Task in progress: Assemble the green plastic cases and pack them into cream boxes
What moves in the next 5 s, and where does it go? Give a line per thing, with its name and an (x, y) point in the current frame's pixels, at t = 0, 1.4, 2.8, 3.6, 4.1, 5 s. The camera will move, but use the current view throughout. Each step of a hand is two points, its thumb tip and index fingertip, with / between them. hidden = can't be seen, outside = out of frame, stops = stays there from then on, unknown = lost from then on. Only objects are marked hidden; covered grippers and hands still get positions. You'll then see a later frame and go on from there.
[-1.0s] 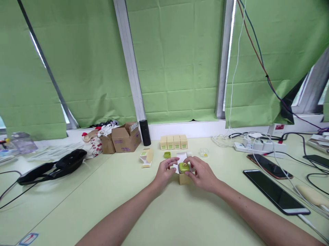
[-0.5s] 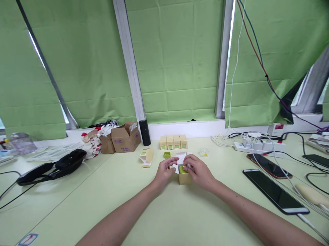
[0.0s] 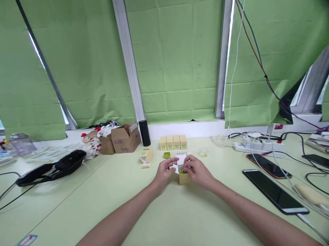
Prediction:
left hand: (177, 169)/(179, 159) (183, 166)/(178, 161) (184, 168)/(178, 161) (183, 167)/(178, 161) (182, 168)/(179, 166) (180, 165)/(178, 166)
right hand: (186, 168)/(183, 173) (193, 160)/(191, 155) (186, 165)/(188, 157) (185, 166)/(188, 158) (188, 163)/(188, 157) (189, 171)/(189, 172)

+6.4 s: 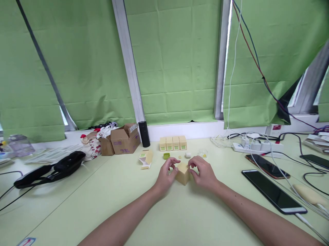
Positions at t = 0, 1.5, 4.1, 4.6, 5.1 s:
cream cardboard box: (183, 174) (183, 171) hidden (187, 141) (189, 140)
left hand: (178, 168)/(178, 163) (170, 170)/(173, 167) (173, 172)/(176, 169) (173, 174)/(177, 171) (170, 169)/(173, 168)
right hand: (193, 170)/(190, 168) (193, 175)/(187, 160) unknown

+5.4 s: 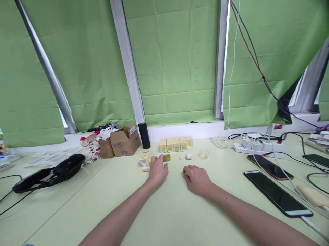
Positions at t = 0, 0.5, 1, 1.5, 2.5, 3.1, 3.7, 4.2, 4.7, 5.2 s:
green plastic case: (167, 158) (167, 158) (169, 157) (177, 163) (181, 166) (181, 165) (181, 166) (181, 167) (173, 162) (172, 161)
left hand: (165, 165)/(167, 159) (167, 161)/(164, 153) (168, 161)/(167, 154) (174, 169)/(176, 160) (179, 172)/(178, 161) (177, 169)/(178, 165) (176, 167)/(179, 171) (174, 172)/(179, 160) (172, 168)/(173, 157) (175, 167)/(170, 157)
right hand: (188, 175)/(186, 175) (187, 176)/(186, 176) (188, 175)/(186, 175) (188, 176)/(186, 175) (186, 170)/(182, 162) (186, 168)/(184, 162) (184, 171)/(182, 161) (184, 172)/(183, 164) (190, 166)/(184, 164) (186, 165)/(181, 163)

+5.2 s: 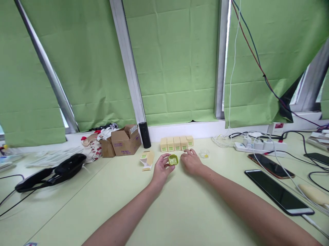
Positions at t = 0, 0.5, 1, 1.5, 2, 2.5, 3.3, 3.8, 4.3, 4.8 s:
green plastic case: (173, 160) (174, 160) (179, 164) (180, 165) (182, 168) (182, 170) (183, 172) (182, 167) (186, 166) (184, 170)
small yellow loop strap: (181, 158) (184, 170) (189, 158) (189, 161) (186, 167) hidden hidden (183, 167) (182, 168) (181, 169)
left hand: (176, 166)/(170, 156) (177, 167)/(171, 157) (182, 170)/(177, 160) (182, 171)/(178, 161) (182, 175)/(181, 163) (183, 177)/(184, 165) (182, 178)/(186, 166) (180, 174)/(182, 163) (179, 168)/(180, 164) (180, 168)/(180, 173)
right hand: (187, 164)/(182, 162) (188, 168)/(185, 169) (191, 158)/(189, 162) (189, 162)/(189, 161) (190, 168)/(186, 167) (189, 168)/(185, 169) (188, 169)/(187, 173) (191, 173)/(183, 166) (191, 170)/(185, 159) (189, 173)/(184, 166)

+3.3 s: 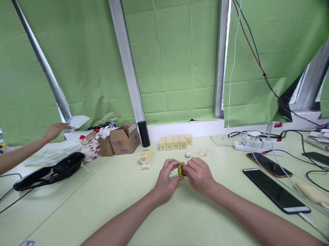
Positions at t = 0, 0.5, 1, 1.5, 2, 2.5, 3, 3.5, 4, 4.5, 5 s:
left hand: (180, 177)/(184, 165) (178, 173)/(180, 162) (177, 167)/(178, 164) (178, 168)/(178, 172) (177, 167)/(178, 172) (177, 166)/(177, 172) (176, 166)/(176, 171) (173, 165)/(175, 166) (179, 173)/(180, 161) stops
right hand: (186, 168)/(184, 173) (188, 172)/(181, 165) (189, 169)/(183, 158) (187, 172)/(182, 165) (186, 172)/(182, 164) (187, 171)/(183, 164) (187, 171)/(182, 163) (190, 172)/(183, 162) (188, 172)/(181, 166) (188, 171)/(179, 167) (188, 171)/(179, 168)

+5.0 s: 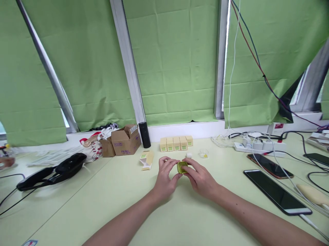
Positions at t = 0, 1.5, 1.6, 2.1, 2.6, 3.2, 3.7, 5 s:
green plastic case: (182, 167) (183, 166) (182, 169) (174, 164) (173, 163) (174, 162) (174, 163) (177, 167)
white plastic insert: (189, 156) (189, 156) (189, 156) (189, 156) (188, 154) (187, 157) (190, 160) (183, 166)
left hand: (180, 173)/(181, 164) (178, 173)/(182, 162) (178, 173)/(184, 164) (175, 169)/(173, 159) (176, 168)/(171, 159) (177, 168)/(171, 159) (177, 169)/(172, 160) (178, 174)/(177, 162)
right hand: (188, 172)/(180, 168) (187, 162)/(187, 168) (186, 163)/(186, 170) (193, 159)/(191, 157) (189, 155)/(186, 153) (189, 156)/(188, 157) (187, 163)/(188, 157) (183, 166)/(181, 165)

